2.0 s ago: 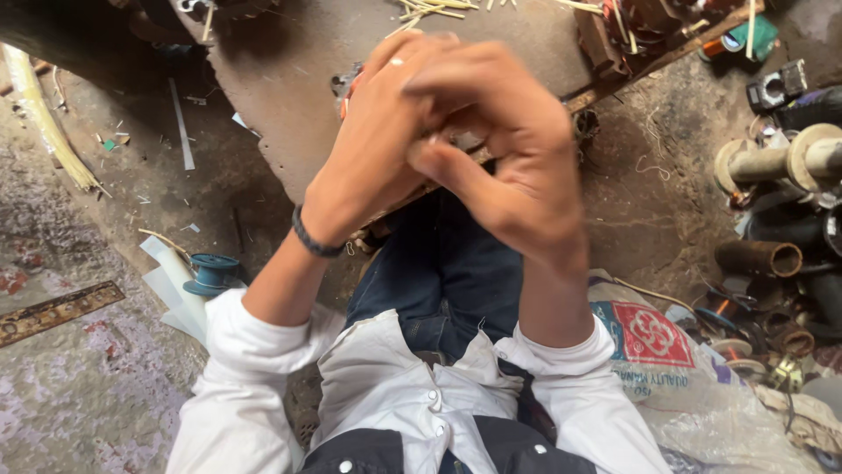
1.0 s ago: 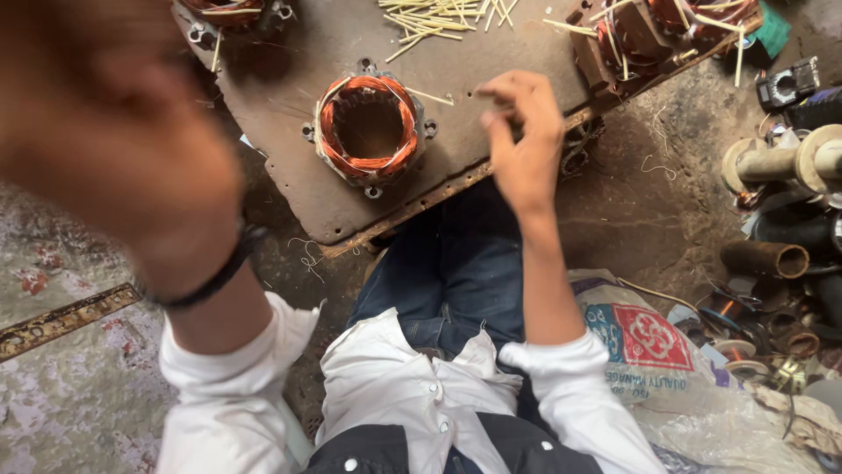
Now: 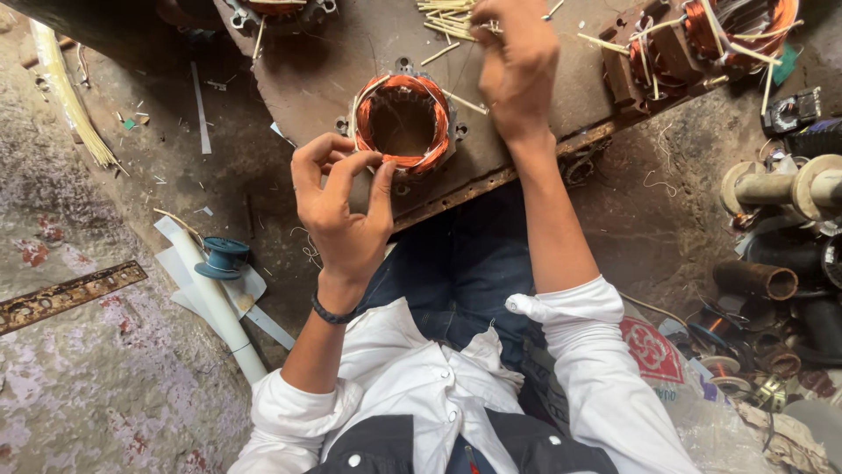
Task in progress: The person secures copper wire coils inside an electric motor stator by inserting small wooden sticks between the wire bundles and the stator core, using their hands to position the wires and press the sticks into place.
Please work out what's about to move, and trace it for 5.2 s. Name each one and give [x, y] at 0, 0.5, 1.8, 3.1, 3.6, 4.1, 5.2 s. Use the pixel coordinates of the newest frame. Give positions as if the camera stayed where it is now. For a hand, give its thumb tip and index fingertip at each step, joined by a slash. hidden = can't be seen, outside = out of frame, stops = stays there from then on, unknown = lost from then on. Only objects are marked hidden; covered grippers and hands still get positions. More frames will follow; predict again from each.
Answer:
thin pale yellow stick: [489, 26] [560, 206] [555, 244] [405, 196] [405, 196] [405, 196] hidden
left hand: [391, 164]/[375, 154] [453, 212]/[448, 208] [531, 242]/[532, 208] [390, 273]/[345, 243] [421, 205]/[335, 134] [463, 241]/[464, 210] [447, 222]/[474, 195]
right hand: [482, 22]/[475, 22] [550, 193]/[549, 195] [551, 236]/[564, 235] [419, 184]/[435, 173] [451, 161]/[463, 155] [508, 244]/[518, 242] [496, 200]/[491, 198]

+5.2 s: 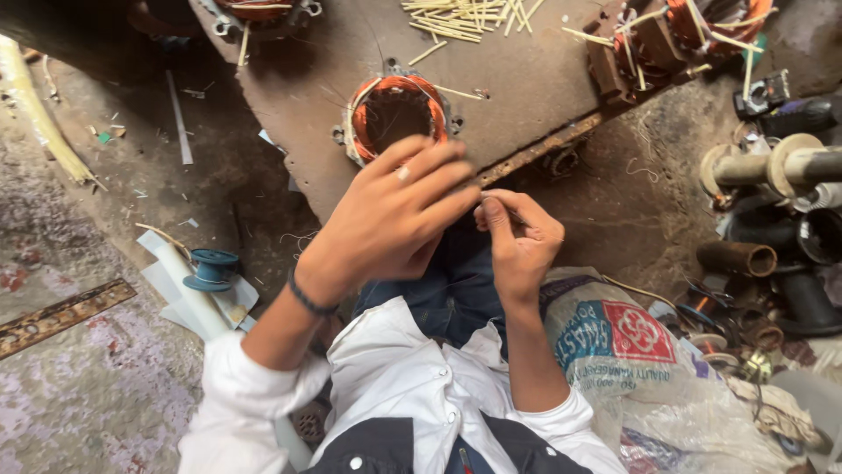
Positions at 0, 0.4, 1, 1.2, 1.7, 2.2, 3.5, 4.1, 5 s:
left hand: [439, 219]/[465, 191] [431, 202]/[452, 183] [436, 207]/[441, 198] [439, 206]/[442, 197] [432, 204]/[442, 195] [426, 209]/[435, 197] [427, 207]/[440, 191] [426, 207]/[437, 192] [430, 207]/[444, 196]
right hand: [487, 195]/[482, 194] [494, 199]/[486, 203] [458, 206]/[467, 189] [460, 193]/[464, 185] [456, 206]/[458, 202] [460, 204]/[464, 203] [468, 203]/[468, 203] [463, 202]/[464, 201] [469, 212]/[470, 211]

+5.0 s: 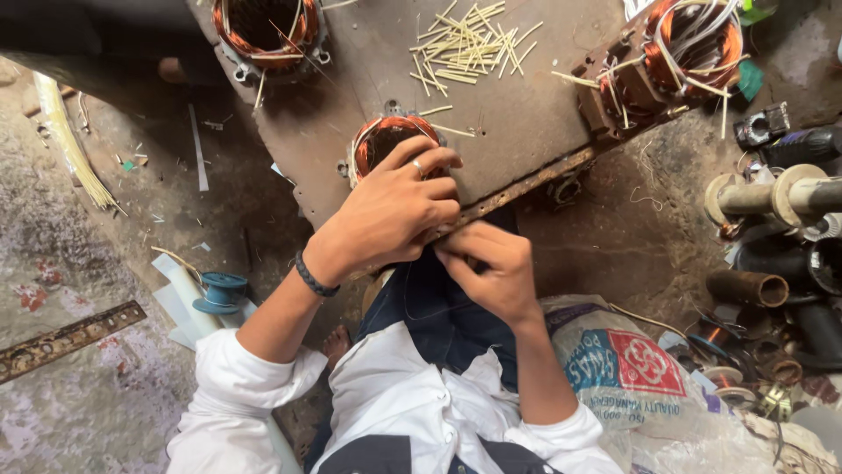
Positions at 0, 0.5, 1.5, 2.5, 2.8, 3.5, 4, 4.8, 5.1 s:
copper-wound motor stator: [399, 159] [399, 159] [399, 159] [399, 159] [399, 159] [399, 159] [417, 158] [409, 154] [409, 154]
thin pale yellow stick: hidden hidden hidden hidden hidden [410, 206] [410, 206] [418, 215] [430, 212]
left hand: [426, 232]/[439, 221] [438, 233]/[446, 217] [434, 226]/[434, 221] [434, 226]/[443, 215] [434, 235]/[451, 205] [399, 246]/[380, 209] [390, 241]/[381, 198] [384, 231]/[401, 205] [409, 220]/[420, 200]
right hand: [464, 236]/[465, 235] [477, 235]/[486, 220] [460, 227]/[460, 225] [449, 244]/[451, 238] [459, 224]/[459, 212] [481, 189]/[462, 189] [475, 202]/[472, 170] [449, 222]/[450, 204] [438, 225]/[445, 195]

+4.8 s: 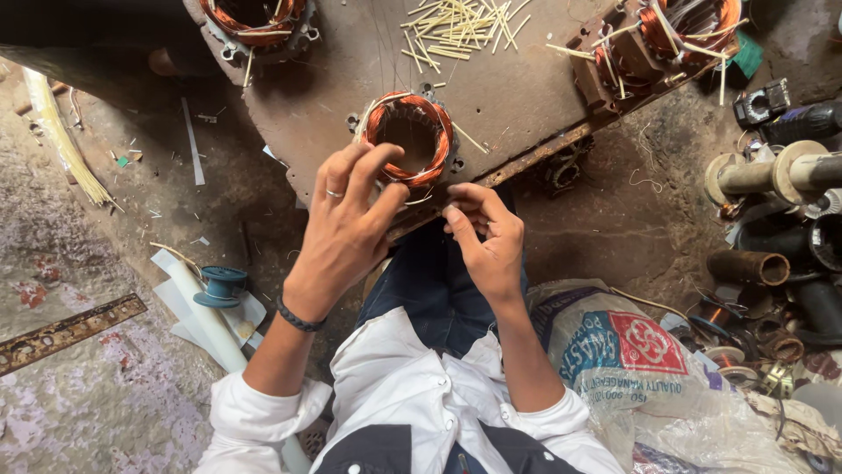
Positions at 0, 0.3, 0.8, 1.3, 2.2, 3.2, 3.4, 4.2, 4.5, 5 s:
thin pale yellow stick: [418, 200] [430, 198] [429, 185] [424, 174] stops
thin pale yellow stick: hidden hidden hidden hidden [405, 58] [537, 239] [531, 233] [528, 228] [514, 229] [502, 235]
left hand: [385, 217]/[401, 190] [410, 206]/[420, 185] [419, 189]/[417, 177] [406, 186]/[410, 176] [382, 236]/[394, 222] [470, 241]/[465, 234] [468, 243]/[465, 236] [470, 242]/[469, 237] [473, 242]/[471, 235] [465, 247]/[451, 218]
right hand: [450, 208]/[451, 190] [439, 211]/[446, 180] [436, 179]/[439, 177] [435, 169]/[455, 149] [428, 62]/[426, 47] [536, 235]/[542, 226] [529, 231]/[533, 222] [527, 228]/[530, 218] [508, 230]/[512, 222] [495, 228]/[500, 226]

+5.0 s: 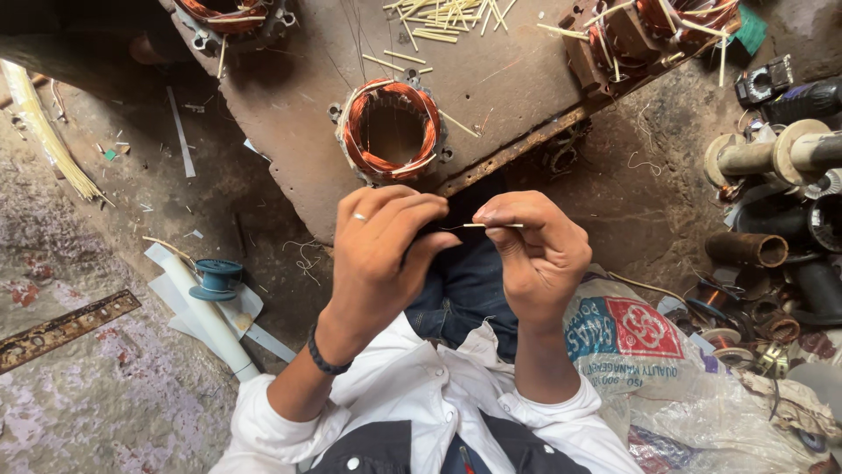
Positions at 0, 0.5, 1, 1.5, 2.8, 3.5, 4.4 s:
thin pale yellow stick: [493, 225] [446, 213] [404, 203] [396, 199] [380, 191] [309, 131] [309, 131]
left hand: [455, 238]/[440, 209] [471, 273]/[466, 248] [496, 393]/[502, 376] [423, 238]/[430, 216] [409, 216]/[414, 205] [378, 233]/[312, 158] [369, 222]/[331, 145]
right hand: [486, 218]/[490, 216] [456, 244]/[456, 239] [412, 197]/[411, 185] [455, 211]/[447, 209] [437, 213]/[435, 199] [414, 247]/[428, 198] [411, 233]/[460, 150]

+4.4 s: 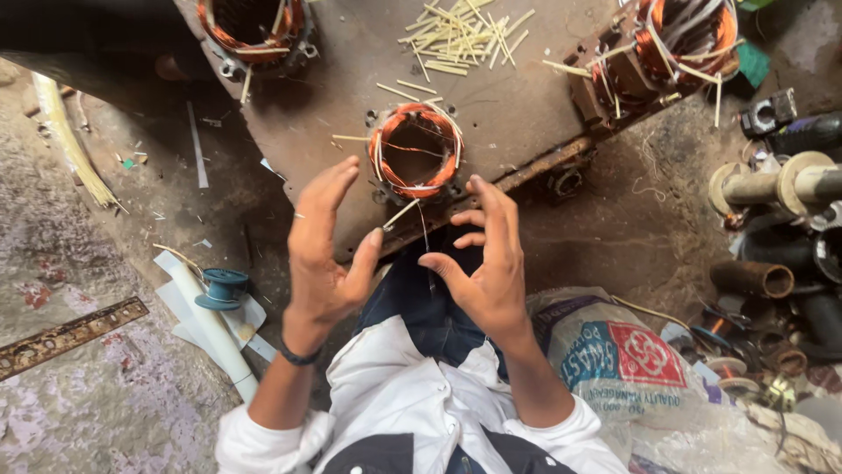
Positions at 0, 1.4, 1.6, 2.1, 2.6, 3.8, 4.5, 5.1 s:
thin pale yellow stick: hidden hidden hidden hidden [497, 158] [506, 224] [486, 226] hidden
left hand: [381, 239]/[350, 165] outside/[378, 23] [148, 79]/[216, 109] [423, 186]/[411, 171] [405, 208]/[405, 207] [460, 238]/[446, 237] [461, 243]/[442, 203] [465, 267]/[450, 229]
right hand: [422, 251]/[472, 174] [371, 215]/[457, 133] [478, 160]/[479, 132] [439, 89]/[441, 87] [499, 165]/[490, 164] [501, 220]/[504, 214] [480, 223]/[483, 219] [457, 239]/[453, 238]

